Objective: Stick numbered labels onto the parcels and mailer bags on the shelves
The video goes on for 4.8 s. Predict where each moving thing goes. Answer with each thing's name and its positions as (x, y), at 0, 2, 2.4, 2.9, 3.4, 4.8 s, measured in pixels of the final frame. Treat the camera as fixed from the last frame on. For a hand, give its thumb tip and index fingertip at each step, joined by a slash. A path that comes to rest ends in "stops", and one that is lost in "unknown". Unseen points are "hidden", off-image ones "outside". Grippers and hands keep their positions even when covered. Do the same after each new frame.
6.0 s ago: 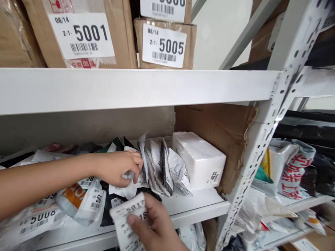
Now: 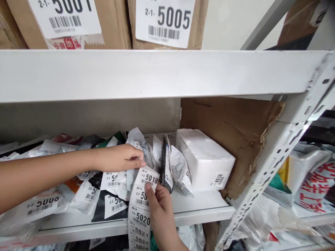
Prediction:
strip of numbered labels: (141, 213) (134, 210) (138, 208) (143, 209) (151, 211) (139, 218)
label 5018: (148, 178) (140, 171) (139, 172) (138, 185) (144, 190) (140, 173)
label 5019: (141, 197) (138, 188) (138, 190) (143, 204) (151, 212) (136, 200)
right hand: (147, 183)/(141, 187) (145, 175)/(140, 178) (140, 181)/(134, 185) (147, 203)/(144, 208) (156, 199)/(154, 211) (140, 208)/(142, 206)

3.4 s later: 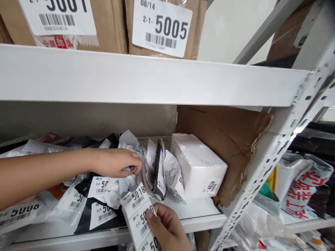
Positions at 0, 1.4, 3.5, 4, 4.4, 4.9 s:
strip of numbered labels: (140, 220) (127, 227) (139, 244) (129, 222) (132, 221) (138, 231)
label 5018: (135, 197) (131, 178) (117, 183) (117, 183) hidden hidden
label 5019: (141, 220) (126, 208) (140, 229) (139, 188) (140, 184) (138, 190)
left hand: (129, 173)/(134, 175) (129, 180)/(134, 171) (123, 177)/(132, 193) (141, 180)/(132, 183) (141, 179)/(136, 181) (139, 178)/(145, 166)
right hand: (146, 207)/(144, 219) (129, 216)/(131, 214) (130, 239)/(146, 213) (141, 183)/(135, 193) (140, 183)/(135, 193) (136, 225)/(142, 224)

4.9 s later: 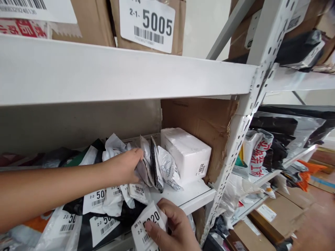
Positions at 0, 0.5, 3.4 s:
strip of numbered labels: (147, 230) (131, 229) (138, 210)
left hand: (136, 179)/(140, 166) (138, 174)/(141, 171) (140, 175)/(139, 177)
right hand: (144, 225)/(149, 223) (136, 224)/(141, 214) (145, 197)/(140, 195)

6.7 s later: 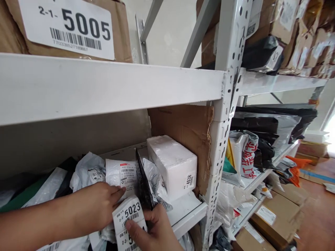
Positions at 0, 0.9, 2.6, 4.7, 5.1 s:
strip of numbered labels: (129, 226) outside outside outside (156, 240)
label 5024: (132, 239) (120, 242) (144, 234) (139, 226) (135, 228)
white mailer with shipping label: (122, 176) (121, 175) (121, 161) stops
black patterned mailer: (145, 181) (145, 181) (142, 188) (130, 190) (130, 195)
left hand: (113, 207)/(119, 212) (126, 202)/(117, 206) (123, 195)/(136, 191) (124, 236)/(127, 223) (118, 247)/(133, 208)
right hand: (130, 223)/(134, 216) (126, 212)/(127, 209) (152, 240)/(153, 236) (142, 238)/(141, 220) (153, 214)/(158, 226)

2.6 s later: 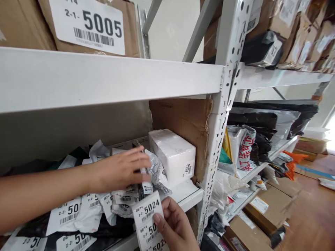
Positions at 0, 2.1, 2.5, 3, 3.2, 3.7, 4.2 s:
strip of numbered labels: (149, 226) (145, 237) (157, 216) (141, 227) (141, 227) (142, 228) (141, 221)
label 5024: (148, 210) (143, 206) (139, 207) (133, 208) stops
black patterned mailer: (145, 174) (134, 176) (134, 181) (134, 176) (134, 179) (133, 174) (132, 174)
left hand: (128, 180)/(139, 177) (130, 212)/(132, 202) (125, 221)/(137, 191) (122, 223)/(133, 208) (130, 209)/(134, 208) (135, 197)/(141, 180) (139, 184)/(146, 168)
right hand: (155, 213)/(155, 212) (145, 216)/(144, 202) (155, 196)/(159, 206) (141, 217)/(133, 216) unknown

